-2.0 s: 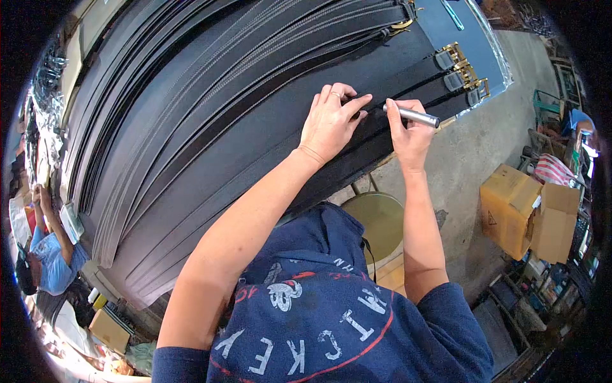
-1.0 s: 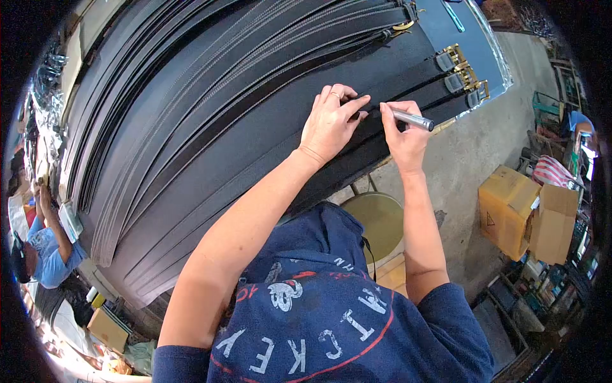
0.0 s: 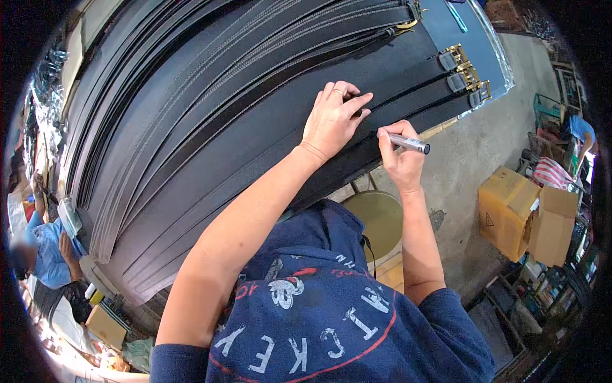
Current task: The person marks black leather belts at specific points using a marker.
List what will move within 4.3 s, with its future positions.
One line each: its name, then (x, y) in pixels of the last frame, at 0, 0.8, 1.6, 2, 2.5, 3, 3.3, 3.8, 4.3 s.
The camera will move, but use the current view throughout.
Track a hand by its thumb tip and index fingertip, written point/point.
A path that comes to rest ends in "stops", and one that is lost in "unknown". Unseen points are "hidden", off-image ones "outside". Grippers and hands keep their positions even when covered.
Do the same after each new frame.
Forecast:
silver marker pen: (404, 141) (408, 144) (409, 141) (398, 146) (436, 130) (443, 92) (441, 103) (430, 105) (428, 109)
left hand: (364, 114)/(370, 98) (365, 114)/(369, 98) (364, 114)/(369, 96) (364, 114)/(369, 96) (368, 109)/(370, 95) (387, 90)/(400, 77) stops
right hand: (379, 131)/(385, 135) (384, 134)/(389, 134) (384, 130)/(387, 136) (376, 134)/(385, 134) (417, 116)/(416, 115) (430, 79)/(425, 80) (422, 88)/(423, 89) (408, 91)/(412, 97) (404, 90)/(410, 99)

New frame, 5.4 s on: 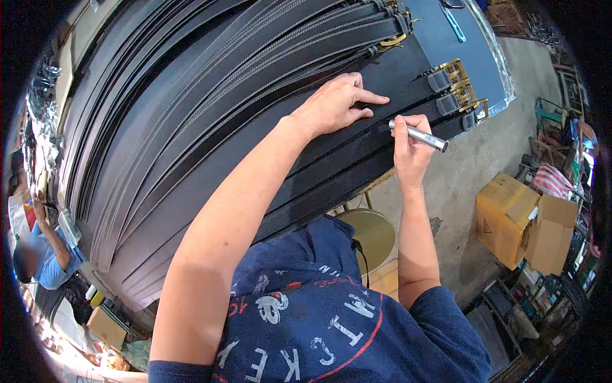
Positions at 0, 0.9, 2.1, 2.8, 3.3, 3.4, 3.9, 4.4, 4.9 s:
silver marker pen: (418, 135) (369, 166) (431, 179) (340, 202) (323, 203) (322, 196) (369, 72) (370, 66) (361, 68)
black marker cap: hidden hidden hidden (292, 206) (282, 213) (283, 211) (331, 103) (332, 88) (329, 81)
left hand: (368, 115)/(387, 101) (372, 113)/(389, 100) (300, 164)/(304, 137) (301, 218)/(307, 173) (291, 227)/(301, 186) (289, 225)/(300, 182) (270, 208)/(269, 175) (300, 237)/(315, 216) (301, 233)/(314, 211)
right hand: (396, 118)/(398, 125) (344, 158)/(348, 154) (419, 162)/(417, 165) (309, 202)/(316, 206) (290, 218)/(293, 216) (289, 209)/(290, 209) (340, 68)/(361, 74) (352, 56)/(383, 62) (371, 75)/(403, 65)

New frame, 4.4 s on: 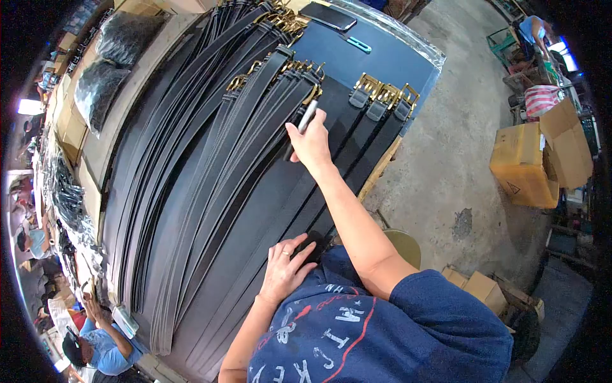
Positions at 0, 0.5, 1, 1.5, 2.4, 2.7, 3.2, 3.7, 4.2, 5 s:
silver marker pen: (303, 123) (301, 127) (301, 127) (301, 127) (301, 127) (301, 127) (302, 129) (375, 102) (384, 95) (357, 77)
black marker cap: (290, 151) (286, 147) (286, 147) (286, 147) (286, 147) (286, 147) (292, 149) (370, 135) (366, 136) (362, 137)
left hand: (312, 266)/(314, 244) (314, 264)/(314, 242) (313, 259)/(312, 243) (309, 253)/(310, 236) (317, 241)/(315, 226) (302, 154)/(290, 144) (298, 143)/(288, 138) (382, 135)/(371, 136) (389, 129)/(392, 148) (373, 138)/(357, 143)
right hand: (287, 124)/(311, 114) (304, 130)/(324, 107) (334, 251)/(328, 247) (341, 235)/(337, 230) (400, 116)/(391, 101) (369, 77)/(360, 71) (373, 66)/(366, 61) (371, 122)/(364, 119) (372, 100)/(374, 104) (341, 95)/(343, 94)

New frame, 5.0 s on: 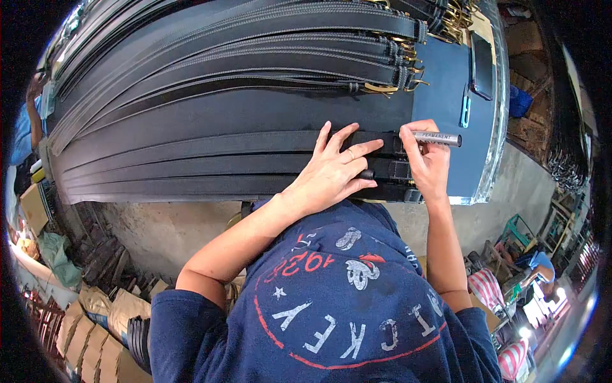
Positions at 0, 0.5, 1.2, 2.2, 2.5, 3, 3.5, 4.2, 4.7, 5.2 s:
silver marker pen: (432, 138) (425, 136) (430, 140) (422, 143) (425, 144) (417, 145) (429, 148) (383, 178) (382, 170) (384, 168)
black marker cap: (365, 174) (366, 174) (367, 173) (367, 174) (367, 175) (367, 174) (359, 175) (266, 153) (266, 156) (223, 142)
left hand: (370, 188)/(355, 173) (372, 188)/(357, 172) (371, 186)/(357, 172) (370, 186)/(356, 173) (370, 187)/(356, 173) (371, 187)/(356, 173) (362, 186)/(351, 173) (262, 153)/(270, 135) (268, 152)/(272, 138) (232, 137)/(232, 119)
right hand: (403, 129)/(404, 131) (396, 131)/(401, 132) (401, 131)/(403, 134) (393, 133)/(399, 135) (394, 133)/(399, 136) (388, 135)/(393, 136) (398, 139)/(402, 137) (362, 170)/(362, 165) (361, 167)/(360, 161) (362, 164)/(363, 162)

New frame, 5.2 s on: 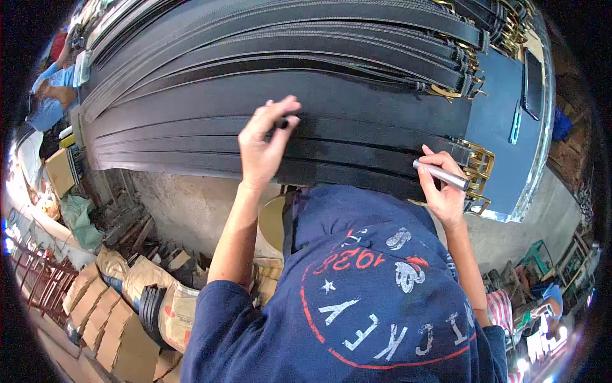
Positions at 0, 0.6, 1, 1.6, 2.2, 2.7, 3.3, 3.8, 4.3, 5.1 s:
silver marker pen: (441, 173) (444, 173) (449, 167) (444, 169) (431, 184) (442, 174) (504, 110) (482, 108) stops
black marker cap: (281, 123) (351, 145) (392, 161) (403, 164) (401, 170) (407, 165) (450, 150) (485, 137) stops
left hand: (290, 118)/(292, 100) (285, 135)/(285, 131) (383, 179)/(386, 155) (388, 189)/(390, 157) (390, 203)/(396, 174) (408, 200)/(415, 164) (359, 197)/(368, 183) (359, 192)/(373, 180) (366, 196)/(376, 179) (362, 191)/(379, 179)
right hand: (419, 165)/(420, 163) (423, 164)/(423, 162) (430, 167)/(430, 157) (421, 171)/(421, 162) (407, 191)/(410, 176) (418, 180)/(411, 176) (494, 116)/(504, 117) (453, 210)/(459, 204) (437, 207)/(436, 198) (431, 208)/(434, 192)

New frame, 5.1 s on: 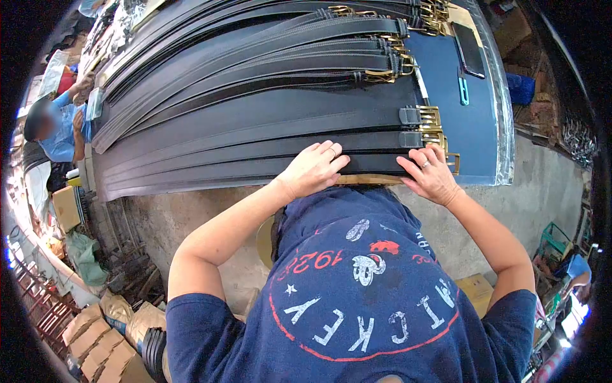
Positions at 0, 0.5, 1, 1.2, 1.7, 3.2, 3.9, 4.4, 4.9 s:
stack of black belts with gold buckles: (282, 169) (281, 169) (283, 168) (282, 170) (287, 171) (303, 165) (311, 165) (271, 168) (267, 168)
stack of black belts with gold buckles: (275, 128) (275, 128) (275, 128) (275, 128) (275, 128) (275, 128) (281, 113) (257, 113) (256, 115)
left hand: (335, 176)/(346, 159) (334, 174)/(345, 161) (334, 167)/(346, 156) (334, 177)/(346, 164) (350, 172)/(364, 158) (380, 161)/(396, 146) (371, 100)/(382, 88) (377, 102)/(393, 85) (394, 101)/(397, 78)
right hand: (406, 181)/(400, 160) (404, 181)/(399, 159) (406, 177)/(398, 155) (407, 184)/(399, 162) (409, 183)/(400, 163) (408, 182)/(406, 155) (406, 183)/(401, 141) stops

